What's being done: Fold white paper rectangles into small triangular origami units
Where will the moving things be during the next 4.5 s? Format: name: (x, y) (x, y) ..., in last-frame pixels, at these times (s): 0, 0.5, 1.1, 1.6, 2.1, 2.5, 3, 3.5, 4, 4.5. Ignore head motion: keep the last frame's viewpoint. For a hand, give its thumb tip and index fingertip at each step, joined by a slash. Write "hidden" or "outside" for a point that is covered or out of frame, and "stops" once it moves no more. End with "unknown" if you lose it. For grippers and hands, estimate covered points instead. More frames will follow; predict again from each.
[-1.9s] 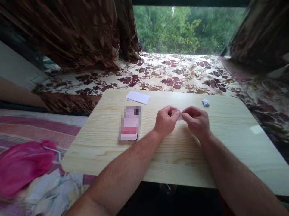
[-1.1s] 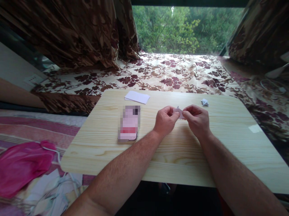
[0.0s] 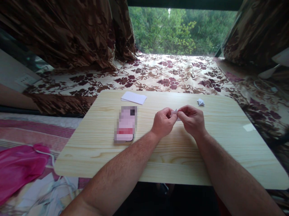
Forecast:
left hand: (178, 114)/(176, 118) (179, 115)/(177, 119) (182, 115)/(177, 117) (179, 113)/(175, 112) (177, 113)/(176, 111) (176, 113)/(175, 111) (176, 111)/(173, 107) (179, 111)/(174, 111) (179, 114)/(176, 113) (181, 113)/(177, 113)
right hand: (178, 113)/(178, 113) (179, 113)/(178, 113) (180, 109)/(181, 109) (178, 112)/(180, 107) (178, 113)/(178, 111) stops

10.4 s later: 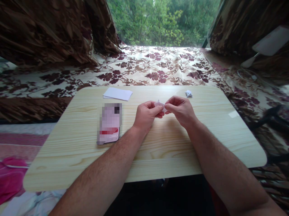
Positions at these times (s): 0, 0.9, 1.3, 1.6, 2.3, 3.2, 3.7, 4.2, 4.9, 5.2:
left hand: (164, 107)/(163, 108) (165, 106)/(163, 110) (166, 108)/(164, 111) (166, 108)/(164, 111) (167, 109)/(165, 112) (170, 110)/(165, 114) (163, 105)/(161, 108) (165, 106)/(162, 109) (164, 105)/(161, 107) (162, 103)/(161, 107)

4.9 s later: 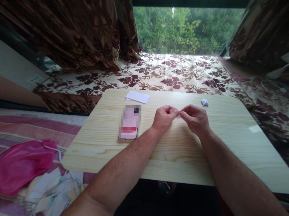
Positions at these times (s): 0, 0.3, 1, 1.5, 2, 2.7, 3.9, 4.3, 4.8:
left hand: (181, 110)/(178, 112) (180, 109)/(178, 112) (179, 110)/(177, 113) (181, 111)/(179, 114) (182, 111)/(179, 114) (182, 111)/(180, 112) (183, 114)/(181, 116) (183, 114)/(181, 116) (182, 114)/(180, 118)

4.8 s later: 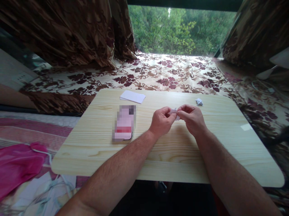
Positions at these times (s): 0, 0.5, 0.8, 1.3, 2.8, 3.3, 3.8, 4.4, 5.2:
partly folded white paper piece: (175, 113) (175, 114) (175, 114) (175, 115) (173, 109) (172, 110) (175, 112) (174, 110) (170, 107)
left hand: (177, 113)/(174, 118) (177, 113)/(174, 118) (176, 114)/(174, 119) (177, 114)/(173, 120) (173, 111)/(171, 113) (174, 109)/(171, 114) (176, 110)/(174, 114) (174, 109)/(172, 107) (167, 101)/(168, 100)
right hand: (177, 113)/(178, 112) (177, 113)/(177, 112) (176, 113)/(177, 113) (175, 111)/(178, 113) (176, 109)/(178, 111) (174, 110)/(176, 111) (176, 109)/(178, 112) (179, 107)/(179, 111) (173, 113)/(175, 116)

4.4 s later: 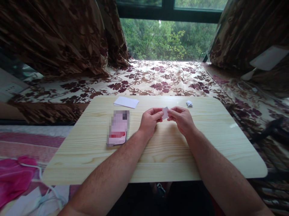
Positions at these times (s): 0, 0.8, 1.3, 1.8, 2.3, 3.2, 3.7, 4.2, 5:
left hand: (164, 112)/(163, 111) (157, 105)/(159, 104) (163, 111)/(161, 111) (165, 112)/(164, 115) (164, 111)/(162, 115) (162, 111)/(158, 109) (164, 113)/(160, 106) (163, 112)/(158, 105) (165, 113)/(162, 107)
right hand: (168, 110)/(169, 113) (164, 116)/(166, 118) (162, 114)/(164, 117) (168, 110)/(168, 109) (166, 112)/(167, 113) (168, 111)/(168, 109) (167, 112)/(168, 113) (167, 112)/(168, 114) (168, 110)/(169, 106)

